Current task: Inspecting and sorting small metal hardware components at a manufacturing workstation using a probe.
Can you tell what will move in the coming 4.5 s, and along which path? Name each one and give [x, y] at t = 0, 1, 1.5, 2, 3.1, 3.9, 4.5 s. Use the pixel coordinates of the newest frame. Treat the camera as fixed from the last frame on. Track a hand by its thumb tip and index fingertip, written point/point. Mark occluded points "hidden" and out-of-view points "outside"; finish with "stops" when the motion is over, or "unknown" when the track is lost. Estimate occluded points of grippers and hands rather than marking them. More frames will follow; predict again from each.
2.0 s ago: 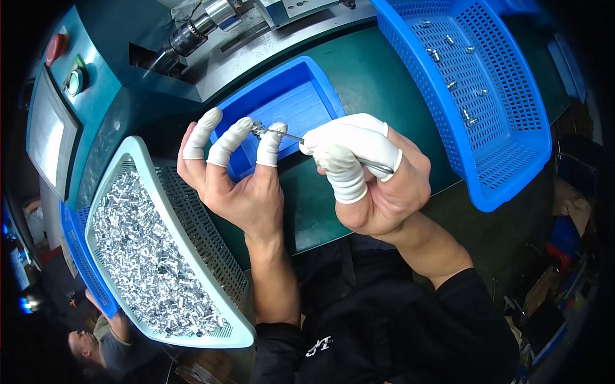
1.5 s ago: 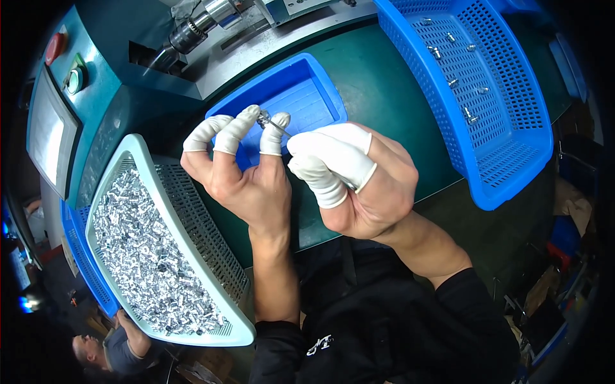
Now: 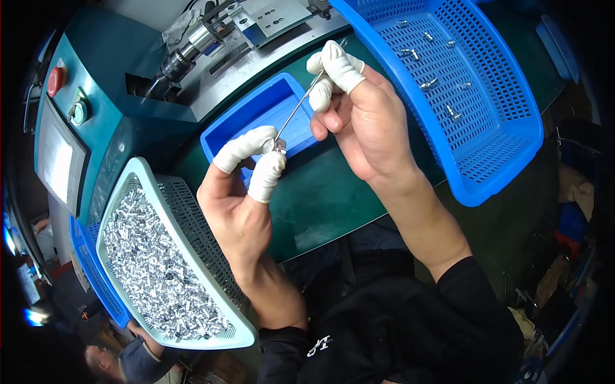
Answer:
thin metal probe: [309, 90] [326, 190] [341, 226] [331, 229] [387, 170] [412, 193] [380, 193]
small silver metal fitting: [279, 146] [203, 191] [211, 204] [222, 199] [279, 121] [287, 177] [296, 235]
left hand: [278, 158]/[265, 134] [174, 200]/[200, 166] [182, 218]/[209, 169] [192, 218]/[214, 166] [275, 127]/[267, 120] [252, 106]/[239, 100] [276, 235]/[308, 230]
right hand: [337, 50]/[309, 68] [445, 215]/[341, 181] [442, 288]/[378, 223] [394, 313]/[346, 235] [428, 196]/[421, 168] [429, 214]/[434, 193] [409, 181]/[391, 191]

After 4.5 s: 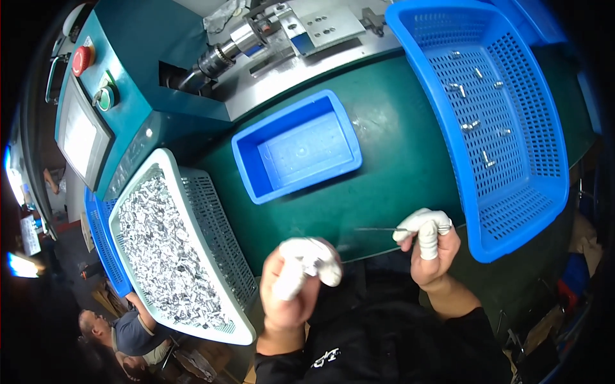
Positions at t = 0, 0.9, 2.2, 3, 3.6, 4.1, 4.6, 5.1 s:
thin metal probe: [400, 229] [393, 241] [396, 238] [397, 238] stops
small silver metal fitting: [311, 263] [319, 235] [342, 271] [348, 299] [352, 292] [350, 303] [352, 308] [361, 313]
left hand: [292, 261]/[324, 259] [298, 219]/[325, 241] [336, 284]/[342, 239] [352, 311]/[356, 279] [369, 319]/[353, 276] [369, 326]/[344, 286] [374, 326]/[347, 296] [379, 332]/[353, 300]
right hand: [430, 224]/[411, 229] [411, 245]/[407, 238] [420, 233]/[408, 234] [418, 236]/[406, 234] [415, 233]/[409, 234] [420, 234]/[409, 232] stops

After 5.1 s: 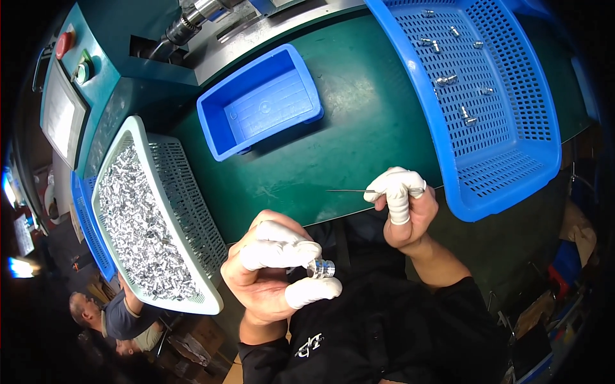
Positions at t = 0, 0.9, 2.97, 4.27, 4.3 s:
thin metal probe: [371, 191] [368, 314] [563, 288] [383, 237] [382, 238]
small silver metal fitting: [322, 269] [277, 265] [367, 215] hidden hidden
left hand: [346, 294]/[310, 251] [308, 293]/[267, 244] [371, 213]/[368, 202] [158, 231]/[149, 223] [156, 230]/[148, 224]
right hand: [395, 188]/[381, 191] [407, 365]/[403, 330] unknown

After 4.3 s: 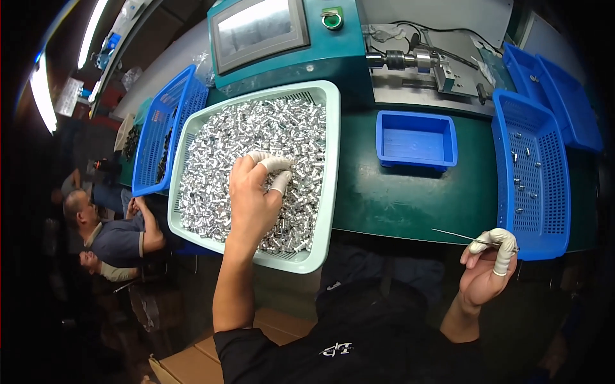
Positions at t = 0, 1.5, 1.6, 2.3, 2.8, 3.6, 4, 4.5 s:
thin metal probe: [477, 241] [424, 274] [429, 274] [490, 242] [494, 227] [484, 206] [480, 185] [470, 164]
small silver metal fitting: hidden [330, 218] [337, 220] [415, 181] [433, 166] [427, 156] [427, 150] [434, 149]
left hand: [284, 174]/[284, 164] [328, 233]/[337, 194] [331, 232]/[344, 192] [404, 194]/[421, 159] [418, 179]/[439, 152] [414, 161]/[432, 144] [414, 154]/[428, 141] [424, 150]/[435, 146]
right hand: [513, 244]/[492, 234] [484, 316]/[446, 274] [489, 312]/[449, 273] [520, 291]/[503, 254] [503, 262]/[513, 243] [507, 232]/[486, 220] [502, 216]/[488, 199] [494, 177]/[479, 166]

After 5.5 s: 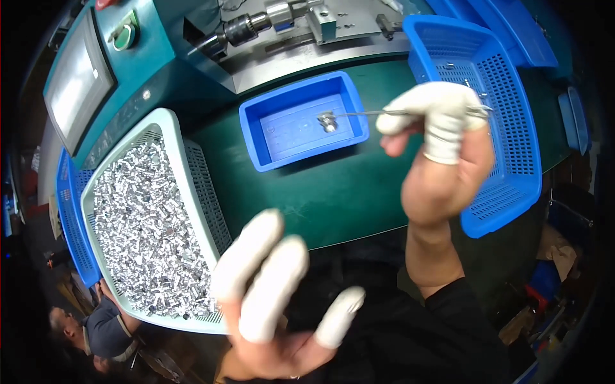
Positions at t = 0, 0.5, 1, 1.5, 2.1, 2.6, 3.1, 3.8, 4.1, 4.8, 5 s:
thin metal probe: [404, 112] [375, 120] [395, 111] [379, 121] [373, 126] [373, 128] [368, 129] [374, 115] [341, 119] [368, 122] [385, 123]
small silver metal fitting: [328, 122] [319, 136] [301, 110] [303, 108] [305, 110] [308, 110] [309, 111] [311, 111] [313, 112] [306, 108] [306, 107]
left hand: [353, 296]/[284, 241] [317, 152]/[325, 128] [292, 119]/[296, 100] [301, 119]/[300, 98] [303, 121]/[300, 100] [306, 121]/[303, 99] [308, 121]/[305, 102] [305, 119]/[308, 100] [305, 117]/[308, 100] [302, 119]/[300, 98] [302, 118]/[300, 96]
right hand: [451, 102]/[406, 101] [396, 104]/[375, 119] [424, 105]/[394, 108] [403, 117]/[377, 113] [392, 127]/[377, 120] [392, 132]/[379, 123] [388, 140]/[383, 134] [348, 110]/[344, 103] [365, 118]/[355, 106] [393, 118]/[369, 110] [410, 122]/[389, 109]

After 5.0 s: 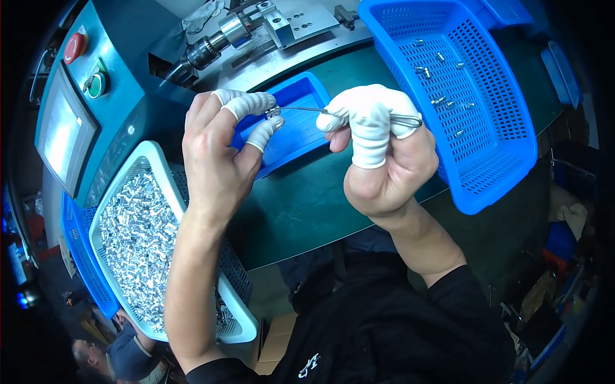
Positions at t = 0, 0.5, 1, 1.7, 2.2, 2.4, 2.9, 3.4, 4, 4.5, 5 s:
thin metal probe: [336, 113] [298, 122] [313, 120] [337, 131] [295, 129] [319, 124] [403, 116] [397, 149] [398, 185] [354, 180] [321, 163]
small silver metal fitting: [273, 112] [273, 114] [269, 112] [264, 110] [265, 111] [264, 113] [250, 113] [250, 128] [246, 130] [244, 136] [250, 142]
left hand: [271, 124]/[264, 104] [273, 125]/[266, 107] [270, 124]/[264, 107] [266, 122]/[252, 104] [264, 126]/[253, 105] [260, 123]/[252, 107] [261, 116]/[253, 103] [264, 142]/[249, 110] [255, 152]/[242, 111] [251, 156]/[239, 117] [250, 155]/[249, 125]
right hand: [360, 107]/[341, 99] [321, 126]/[319, 116] [333, 125]/[323, 116] [370, 148]/[361, 125] [322, 149]/[321, 125] [299, 148]/[295, 133] [444, 148]/[418, 105] [461, 166]/[409, 145] [440, 264]/[410, 182] [374, 224]/[376, 180] [355, 197]/[342, 158]

